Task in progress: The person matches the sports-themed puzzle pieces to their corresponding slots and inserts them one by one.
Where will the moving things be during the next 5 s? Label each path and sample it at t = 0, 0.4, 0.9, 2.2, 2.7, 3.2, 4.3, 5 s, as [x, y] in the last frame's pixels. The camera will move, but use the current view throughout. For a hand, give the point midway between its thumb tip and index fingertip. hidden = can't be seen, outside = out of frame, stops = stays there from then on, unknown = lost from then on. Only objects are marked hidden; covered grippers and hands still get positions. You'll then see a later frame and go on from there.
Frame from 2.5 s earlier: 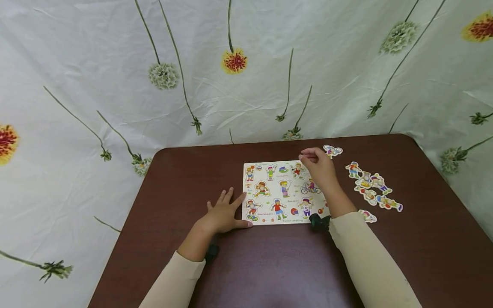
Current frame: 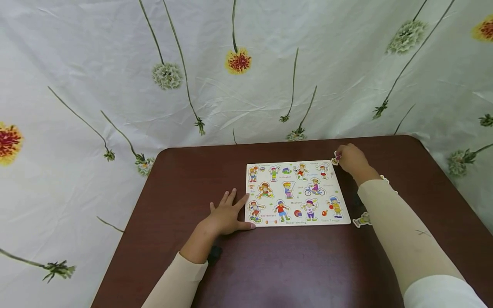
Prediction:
cyclist puzzle piece: [337, 157] [338, 156] [343, 157] [327, 167] [318, 179] [314, 186] stops
right hand: [329, 157] [331, 157] [333, 155] [317, 166] [309, 176] [305, 183] [303, 187] [305, 174]

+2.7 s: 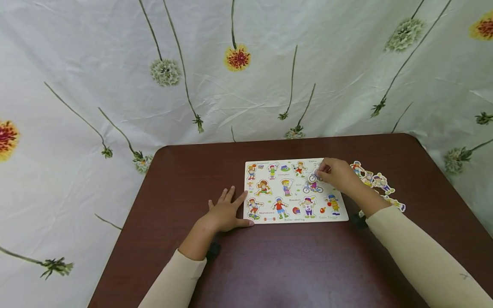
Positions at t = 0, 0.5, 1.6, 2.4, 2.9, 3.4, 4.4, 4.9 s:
cyclist puzzle piece: [317, 176] [312, 183] stops
right hand: [308, 173] [303, 181] [301, 185] [303, 172] [317, 166] [331, 173] [350, 209] [352, 215]

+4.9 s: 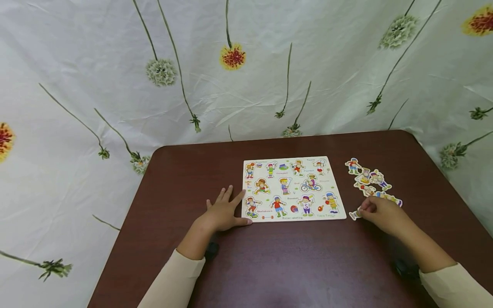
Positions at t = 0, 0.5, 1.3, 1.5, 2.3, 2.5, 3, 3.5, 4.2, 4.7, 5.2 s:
green-shirted child puzzle piece: [358, 212] [358, 212] [346, 201] [340, 197] [317, 186] [311, 184] [295, 175] [282, 170] [272, 169] stops
right hand: [350, 212] [349, 212] [335, 199] [330, 196] [308, 187] [301, 184] [285, 178] [271, 170] [261, 168] stops

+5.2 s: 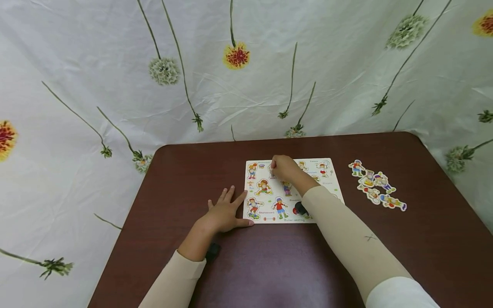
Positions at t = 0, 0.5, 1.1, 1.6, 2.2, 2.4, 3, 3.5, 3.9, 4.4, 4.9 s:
right hand: [261, 170] [263, 168] [267, 158] [278, 154] [304, 148] [315, 148] [337, 149] [344, 158] [346, 165] stops

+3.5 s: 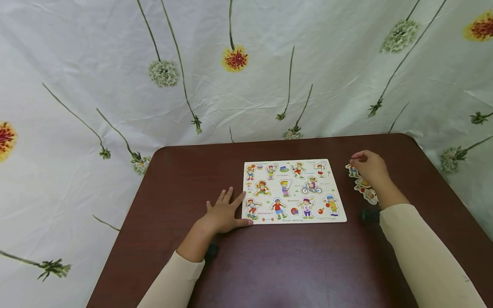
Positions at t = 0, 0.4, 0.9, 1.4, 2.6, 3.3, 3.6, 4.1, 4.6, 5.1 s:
red-shirted roller skater puzzle piece: [353, 169] [353, 169] [352, 168] [352, 168] [337, 169] [315, 179] [304, 185] [287, 199] [279, 206] [278, 207]
right hand: [341, 159] [343, 166] [344, 168] [343, 168] [328, 168] [305, 180] [294, 187] [277, 199] [270, 208] [268, 209]

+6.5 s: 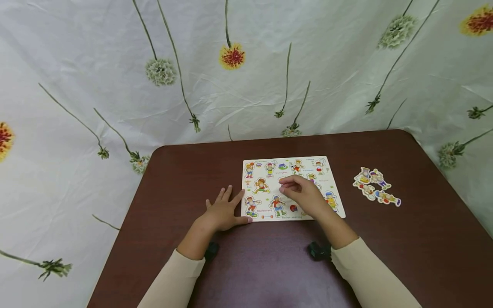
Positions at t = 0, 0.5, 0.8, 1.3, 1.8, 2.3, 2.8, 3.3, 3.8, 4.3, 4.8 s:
yellow-clad athlete puzzle piece: [362, 177] [362, 177] [362, 177] [362, 177] [362, 177] [362, 177] [362, 177] [361, 178] [357, 182] [344, 178] [333, 170]
right hand: [270, 185] [290, 178] [304, 175] [328, 173] [348, 176] [355, 181] [355, 186] [354, 186] [346, 184] [333, 179] [323, 173]

